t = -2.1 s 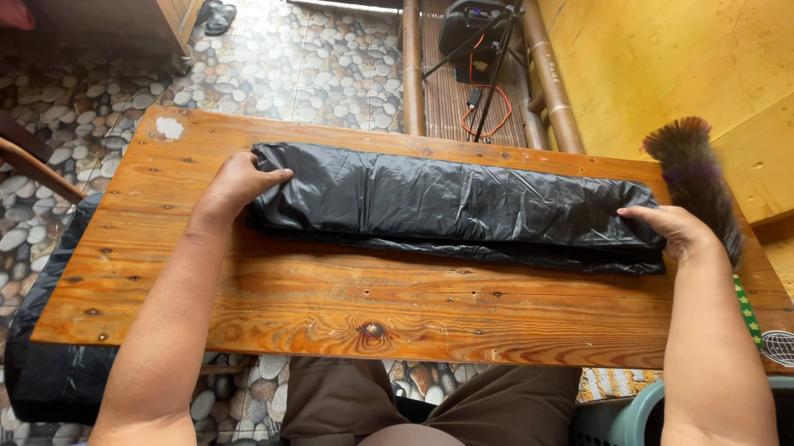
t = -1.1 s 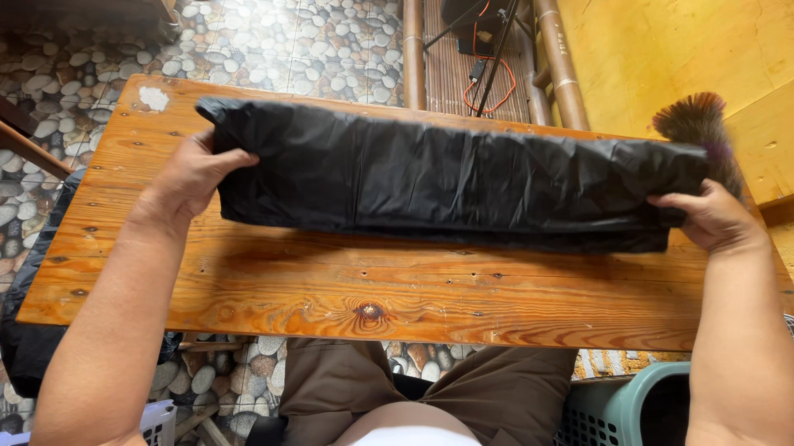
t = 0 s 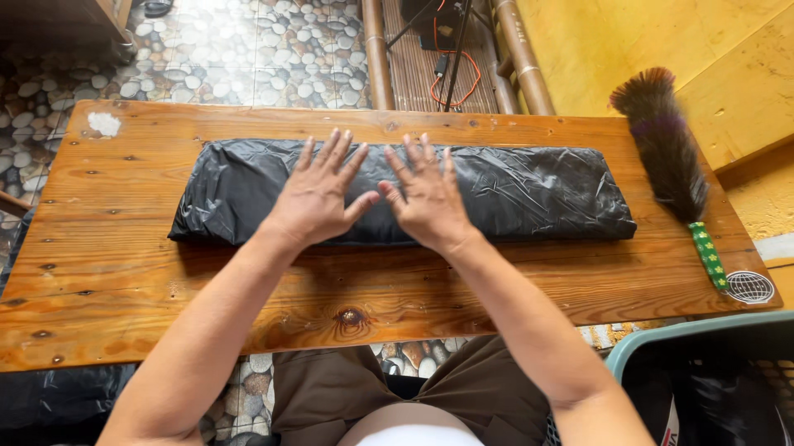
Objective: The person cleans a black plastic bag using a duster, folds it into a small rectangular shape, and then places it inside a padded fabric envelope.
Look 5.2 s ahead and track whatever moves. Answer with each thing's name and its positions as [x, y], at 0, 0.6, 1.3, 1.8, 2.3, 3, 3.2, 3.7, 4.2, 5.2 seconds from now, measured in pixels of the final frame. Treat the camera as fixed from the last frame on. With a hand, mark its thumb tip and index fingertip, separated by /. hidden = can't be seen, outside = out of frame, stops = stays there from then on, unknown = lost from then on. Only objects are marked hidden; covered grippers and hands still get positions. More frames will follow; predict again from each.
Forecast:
folded black plastic bag: [404, 193] [404, 193] [404, 193] [404, 193] [404, 193] [404, 193] [404, 193] [404, 193] [404, 193] [422, 196]
feather duster with green handle: [676, 173] [676, 173] [664, 176] [394, 237] [482, 224] [691, 190] [685, 180] [661, 181] stops
left hand: [376, 199]/[363, 149] [287, 193]/[264, 160] [240, 184]/[225, 158] [238, 181]/[231, 157] [233, 187]/[228, 162] [233, 188]/[227, 164] [234, 190]/[228, 164] [234, 187]/[228, 163] [232, 186]/[225, 161] [211, 208]/[182, 225]
right hand: [386, 183]/[392, 152] [526, 175]/[542, 157] [679, 235]/[698, 231] [418, 324]/[425, 298] [516, 299]/[516, 254] [687, 251]/[690, 221] [691, 241]/[704, 219] [536, 190]/[548, 165] [388, 174]/[391, 148] [266, 196]/[272, 164]

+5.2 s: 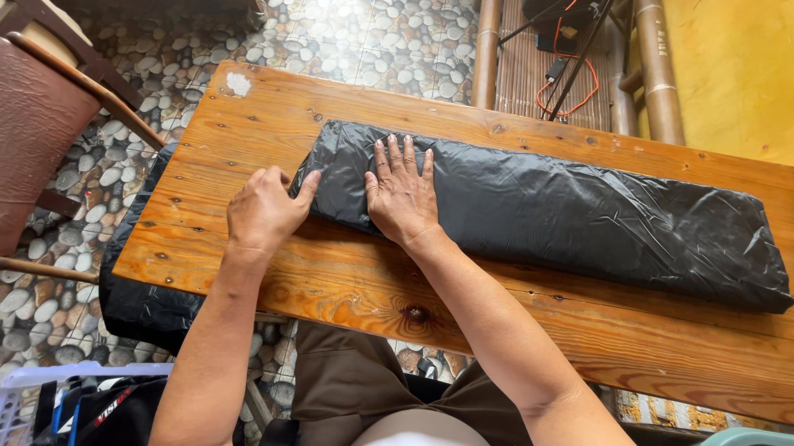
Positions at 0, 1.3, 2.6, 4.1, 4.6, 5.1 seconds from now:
folded black plastic bag: [533, 211] [540, 210] [553, 213] [571, 210] stops
left hand: [318, 177]/[288, 187] [365, 175]/[329, 156] [373, 201]/[362, 182] [394, 231]/[411, 189] [405, 234]/[418, 203] [401, 252]/[413, 209]
right hand: [367, 176]/[378, 146] [373, 176]/[372, 144] [379, 175]/[384, 144] [411, 150]/[413, 124] [379, 152]/[387, 125] [390, 159]/[398, 137]

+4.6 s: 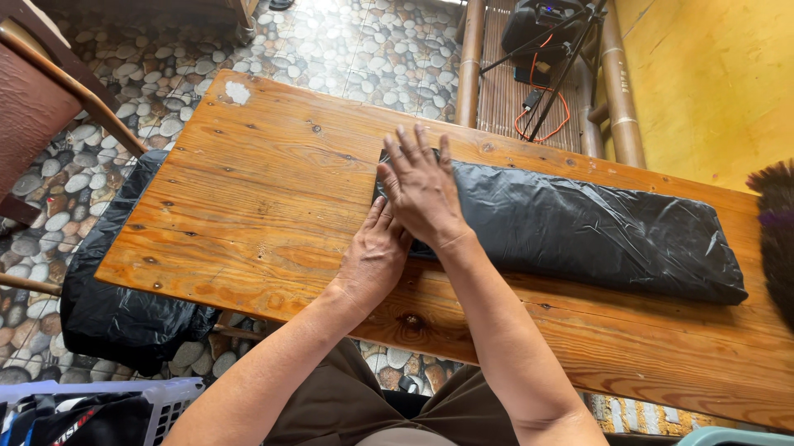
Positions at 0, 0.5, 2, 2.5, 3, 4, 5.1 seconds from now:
left hand: [400, 244]/[414, 214] [396, 261]/[409, 220] [394, 222]/[369, 204] [400, 223]/[371, 212] [399, 210]/[387, 208] [405, 207]/[395, 196] [433, 244]/[420, 182]
right hand: [380, 163]/[386, 138] [389, 171]/[395, 151] [390, 180]/[396, 152] [398, 172]/[401, 148] [404, 168]/[406, 142] [458, 151]/[452, 128] [454, 164]/[442, 157]

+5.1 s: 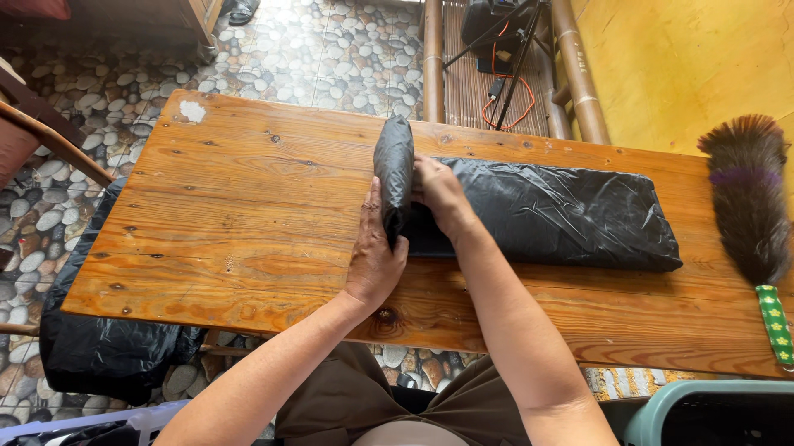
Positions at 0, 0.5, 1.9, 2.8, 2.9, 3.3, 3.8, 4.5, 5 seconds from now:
left hand: [399, 239]/[377, 180] [410, 251]/[410, 192] [419, 151]/[418, 149] [419, 168]/[403, 161] [418, 169]/[400, 160] [462, 182]/[457, 154] [457, 188]/[460, 163] [468, 199]/[455, 195] [471, 275]/[463, 195]
right hand: [411, 159]/[401, 154] [437, 172]/[440, 155] [459, 196]/[460, 153] [442, 197]/[449, 169] [442, 197]/[449, 170] [448, 200]/[453, 174] [456, 188]/[476, 153] [633, 276]/[648, 278] [616, 240]/[617, 253]

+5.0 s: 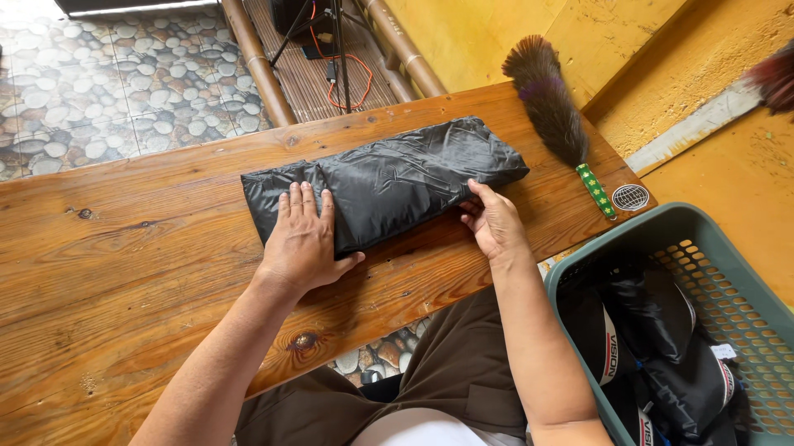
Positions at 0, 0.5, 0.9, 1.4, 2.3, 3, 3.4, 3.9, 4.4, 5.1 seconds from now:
folded black plastic bag: [385, 188] [387, 187] [390, 183] [384, 170] [338, 199] [321, 202] stops
left hand: [364, 266]/[324, 195] [359, 262]/[324, 190] [347, 259]/[318, 192] [317, 243]/[273, 188] [293, 230]/[250, 184] [296, 231]/[250, 186] [306, 229]/[251, 186] [308, 241]/[257, 189] [306, 249]/[264, 190] [308, 255]/[271, 191]
right hand: [468, 181]/[474, 190] [430, 184]/[441, 177] [428, 185]/[448, 178] [429, 181]/[442, 170] [413, 223]/[428, 173] [416, 220]/[403, 175] [415, 221]/[377, 192] [409, 221]/[367, 192] [339, 263]/[303, 228] [313, 264]/[311, 248]

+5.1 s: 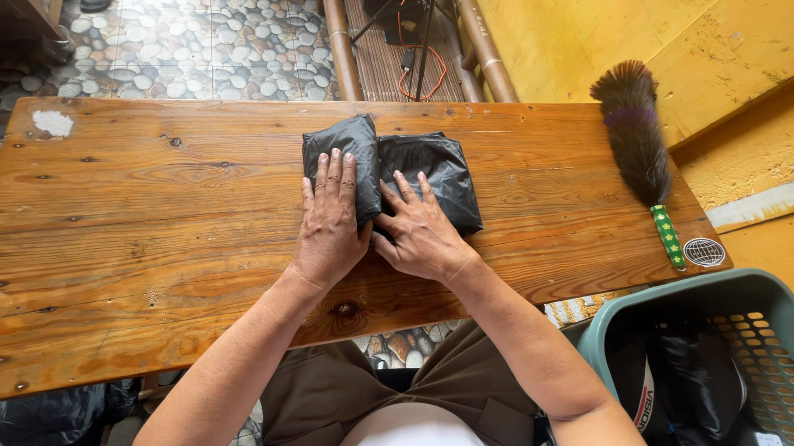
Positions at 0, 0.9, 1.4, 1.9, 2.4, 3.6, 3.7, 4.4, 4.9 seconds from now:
left hand: [367, 228]/[351, 159] [363, 224]/[339, 156] [369, 233]/[352, 163] [376, 239]/[367, 176] [381, 201]/[382, 162] [403, 215]/[378, 170] stops
right hand: [372, 238]/[371, 222] [373, 213]/[363, 169] [370, 207]/[374, 153] [382, 169]/[380, 141] [380, 200]/[379, 170] [433, 138]/[452, 148] [435, 139]/[452, 144] [396, 199]/[388, 171] [445, 191]/[484, 172]

